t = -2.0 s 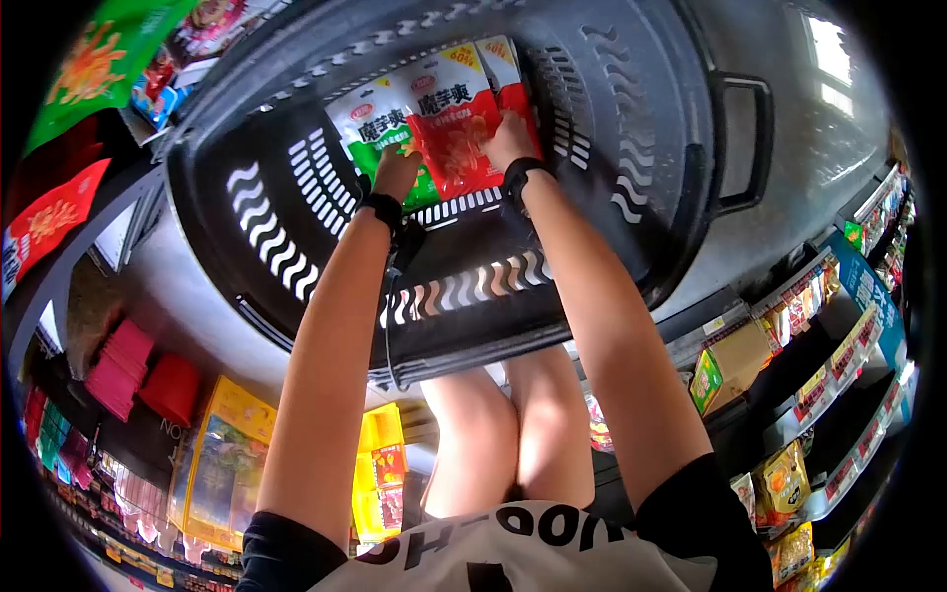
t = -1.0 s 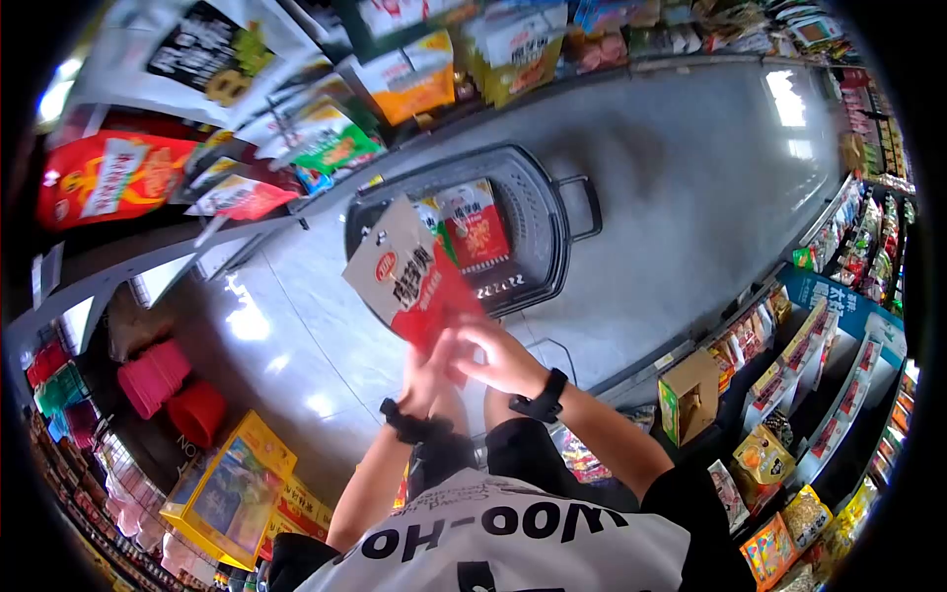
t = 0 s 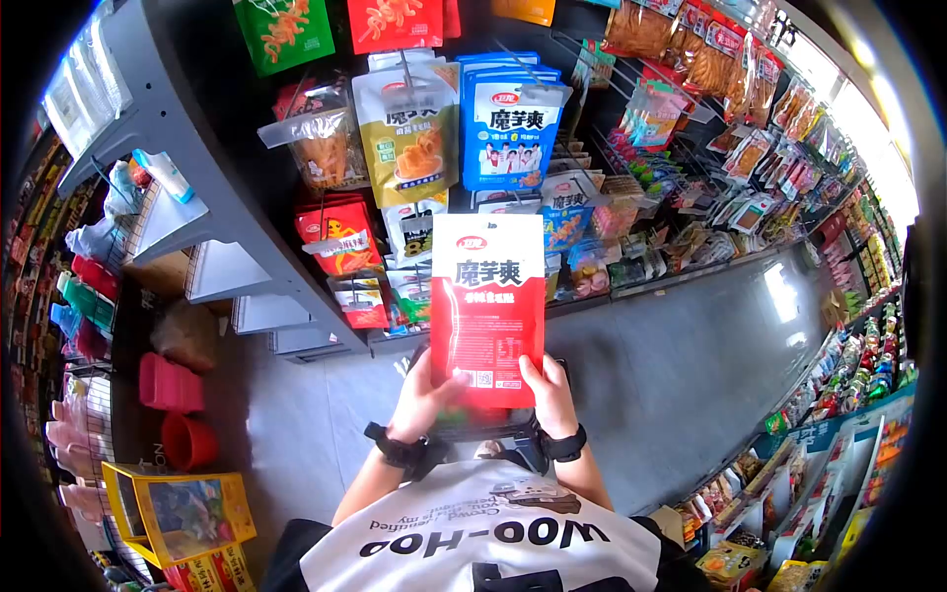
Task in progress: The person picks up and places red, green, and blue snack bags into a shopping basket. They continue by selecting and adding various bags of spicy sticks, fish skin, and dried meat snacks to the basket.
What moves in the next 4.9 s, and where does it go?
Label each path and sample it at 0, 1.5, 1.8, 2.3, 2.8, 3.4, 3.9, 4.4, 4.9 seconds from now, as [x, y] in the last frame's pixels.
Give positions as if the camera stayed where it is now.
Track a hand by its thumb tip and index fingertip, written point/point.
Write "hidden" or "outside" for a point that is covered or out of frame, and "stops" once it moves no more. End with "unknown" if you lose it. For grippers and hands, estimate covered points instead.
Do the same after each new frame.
red and white konjac snack bag with yellow corner: [488, 311] [485, 311] [505, 334] [536, 363] [551, 342] [476, 258] [499, 202] [396, 89] outside
left hand: [466, 375]/[455, 346] [451, 395]/[450, 359] [477, 416]/[472, 381] [520, 443]/[511, 410] [524, 431]/[517, 392] [458, 349]/[451, 302] [393, 312]/[383, 263] [355, 188]/[348, 127] [347, 56]/outside
right hand: [522, 359]/[514, 347] [528, 372]/[513, 373] [547, 390]/[533, 393] [578, 406]/[564, 415] [596, 392]/[577, 393] [536, 330]/[555, 304] [476, 275]/[489, 249] [424, 145]/[468, 94] [414, 8]/outside

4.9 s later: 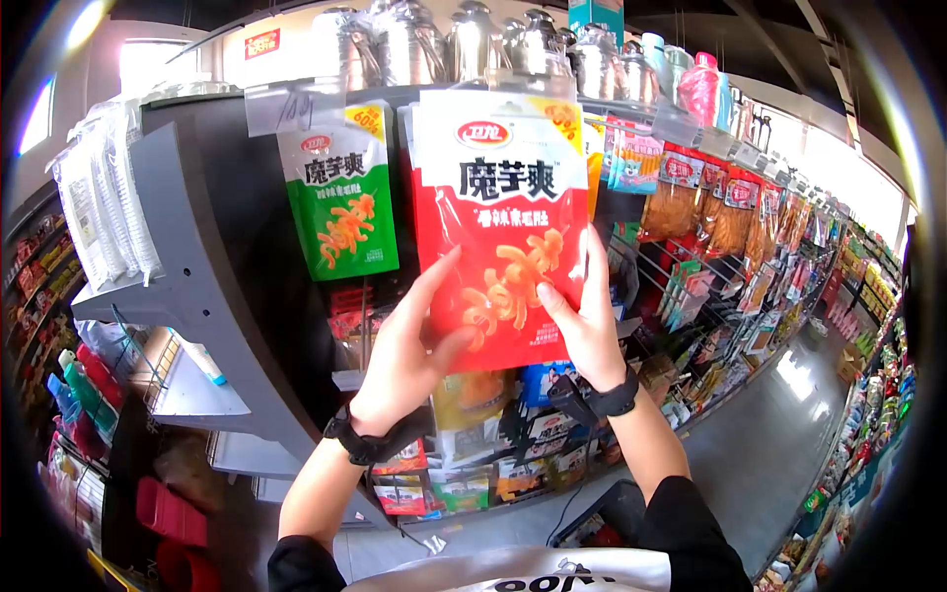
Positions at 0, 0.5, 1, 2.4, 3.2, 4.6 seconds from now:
red and white konjac snack bag with yellow corner: [500, 229] [493, 222] [469, 194] hidden hidden hidden
red and white konjac snack bag with round badge: hidden hidden hidden [607, 537] [607, 537] [615, 519]
left hand: [466, 337]/[454, 257] [471, 306]/[453, 236] [456, 259]/[430, 198] [589, 583]/[590, 581] [597, 571]/[593, 571] [613, 544]/[607, 541]
right hand: [544, 288]/[578, 225] [531, 263]/[549, 211] [493, 223]/[525, 172] outside/[618, 591] [620, 570]/[624, 567] [602, 552]/[601, 550]

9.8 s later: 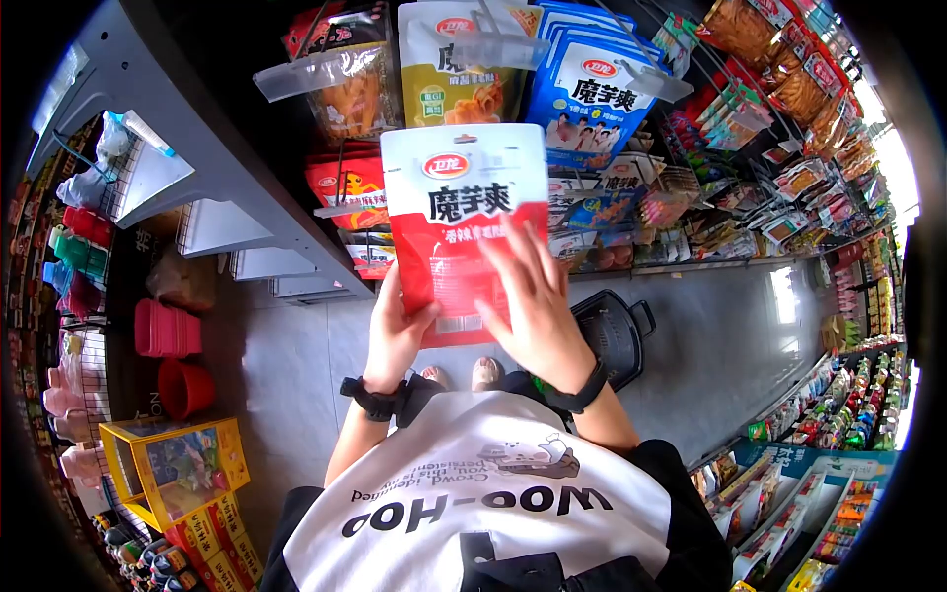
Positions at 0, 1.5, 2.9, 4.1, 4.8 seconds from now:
red and white konjac snack bag with round badge: [466, 234] [601, 66] outside outside outside
left hand: [436, 304]/[406, 253] [574, 158]/outside unknown
right hand: [486, 302]/[490, 243] [698, 173]/[738, 121] outside outside outside

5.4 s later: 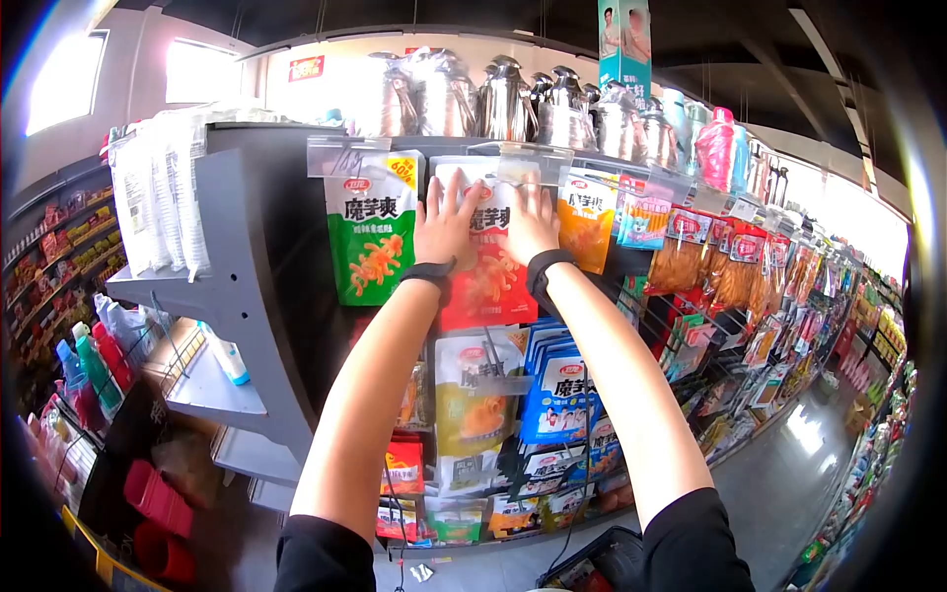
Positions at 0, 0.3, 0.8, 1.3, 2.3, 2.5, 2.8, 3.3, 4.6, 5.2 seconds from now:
green and white konjac snack bag: outside outside outside outside outside outside outside outside [618, 561] outside
left hand: [472, 238]/[481, 183] [475, 246]/[475, 188] [479, 589]/[487, 578] outside outside [589, 591]/outside outside outside outside outside
right hand: [502, 236]/[514, 184] [504, 243]/[524, 192] outside outside outside [594, 591]/[596, 591] [589, 586]/[594, 583] outside [662, 589]/[658, 587] outside

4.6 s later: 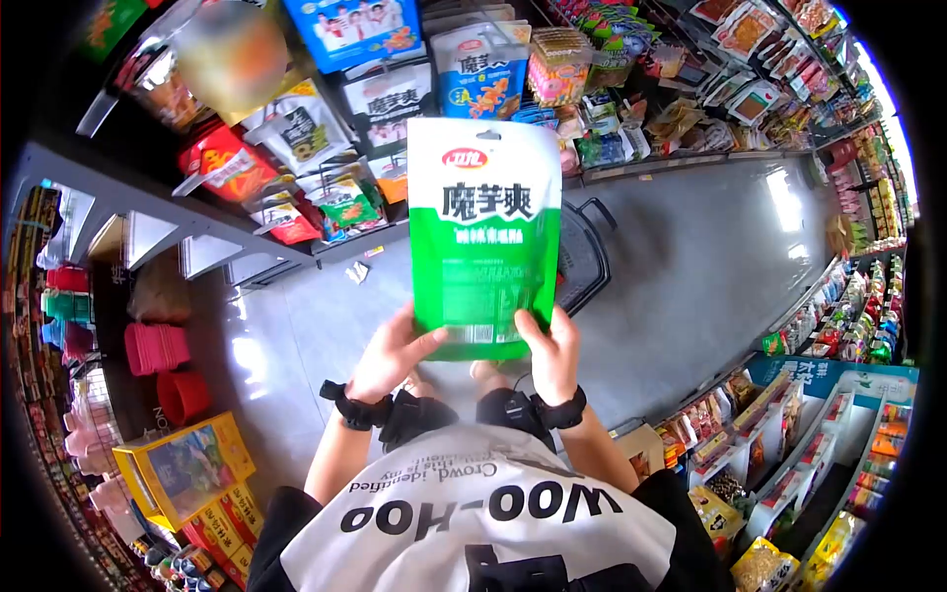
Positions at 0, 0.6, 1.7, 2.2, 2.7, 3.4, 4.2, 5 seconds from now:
green and white konjac snack bag: [484, 240] [321, 332] [281, 318] [280, 320] [281, 336] [305, 351] [258, 356] [138, 179]
left hand: [444, 333]/[444, 301] [271, 472]/[256, 421] [221, 450]/[219, 404] [218, 443]/[218, 401] [224, 459]/[221, 416] [271, 485]/[253, 467] [214, 453]/[197, 434] [104, 299]/[82, 268]
right hand: [520, 315]/[519, 307] [330, 462]/[322, 440] [265, 442]/[265, 435] [261, 441]/[259, 427] [265, 462]/[260, 446] [246, 472]/[255, 429] [232, 437]/[231, 424] [94, 245]/[98, 225]

